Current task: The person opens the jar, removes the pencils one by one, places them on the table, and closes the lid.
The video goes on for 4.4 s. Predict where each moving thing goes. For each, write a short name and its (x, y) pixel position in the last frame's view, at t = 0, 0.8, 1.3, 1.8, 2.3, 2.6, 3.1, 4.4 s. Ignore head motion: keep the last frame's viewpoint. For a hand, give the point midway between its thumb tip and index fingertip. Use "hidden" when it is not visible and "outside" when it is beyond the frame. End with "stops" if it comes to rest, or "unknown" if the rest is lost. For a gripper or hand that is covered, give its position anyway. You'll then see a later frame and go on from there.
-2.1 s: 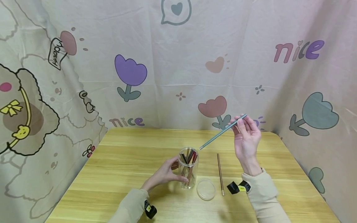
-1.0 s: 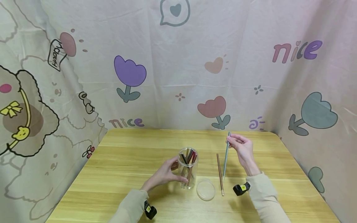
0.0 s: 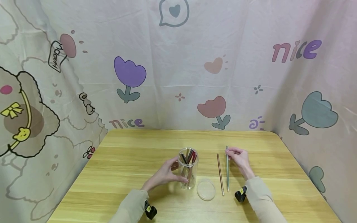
teal pencil: (228, 169) (226, 172) (224, 173) stops
right hand: (223, 151) (220, 156) (219, 157) (218, 158) (218, 159) (218, 159) (218, 159) (218, 150)

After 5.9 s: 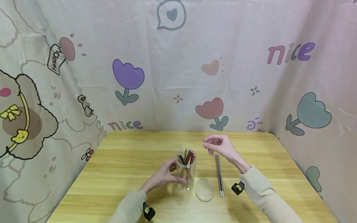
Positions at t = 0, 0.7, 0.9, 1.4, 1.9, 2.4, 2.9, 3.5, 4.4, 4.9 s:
dark navy pencil: (186, 168) (186, 168) (186, 168) (186, 168) (186, 168) (186, 167) (185, 166) (186, 159) (195, 144) (209, 131)
right hand: (200, 145) (189, 149) (185, 152) (179, 156) (176, 158) (176, 160) (177, 156) (183, 147) (200, 129) (217, 115)

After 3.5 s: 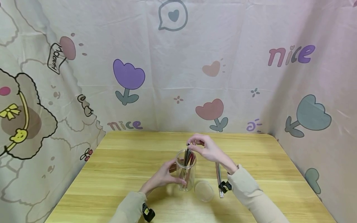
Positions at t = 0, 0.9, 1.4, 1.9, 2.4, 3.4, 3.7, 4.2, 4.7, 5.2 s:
dark navy pencil: (186, 160) (196, 145) (210, 132) (221, 138) (224, 148) (224, 167) (224, 169) (223, 171) (223, 173) (223, 174)
right hand: (184, 148) (201, 130) (218, 116) (223, 117) (219, 128) (220, 147) (220, 149) (219, 153) (218, 156) (218, 158)

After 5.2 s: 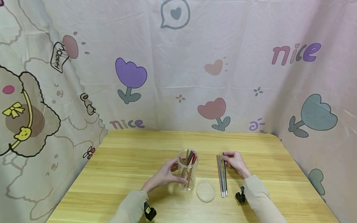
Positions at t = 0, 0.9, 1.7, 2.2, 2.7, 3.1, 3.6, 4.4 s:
right hand: (220, 157) (219, 160) (219, 160) (219, 160) (219, 160) (219, 160) (218, 153) (208, 145)

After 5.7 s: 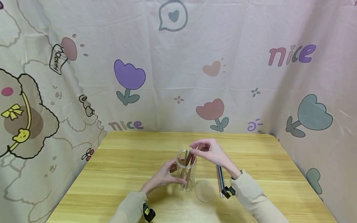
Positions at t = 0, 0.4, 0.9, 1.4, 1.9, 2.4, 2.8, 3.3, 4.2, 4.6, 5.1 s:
yellow pencil: (185, 170) (185, 170) (185, 170) (185, 170) (185, 170) (185, 170) (185, 170) (185, 166) (189, 152) (197, 149) (202, 142)
right hand: (187, 152) (181, 155) (177, 158) (175, 160) (174, 161) (175, 162) (176, 161) (179, 153) (194, 137) (202, 130) (212, 126)

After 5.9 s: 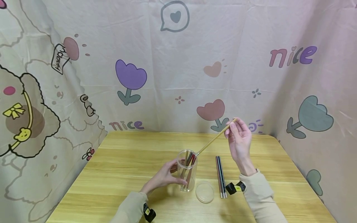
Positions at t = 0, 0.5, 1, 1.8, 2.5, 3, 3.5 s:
yellow pencil: (216, 137) (223, 138) (224, 144) (228, 152) (229, 157) (230, 161) (230, 166)
right hand: (230, 122) (234, 122) (229, 125) (226, 131) (224, 136) (224, 141) (224, 147)

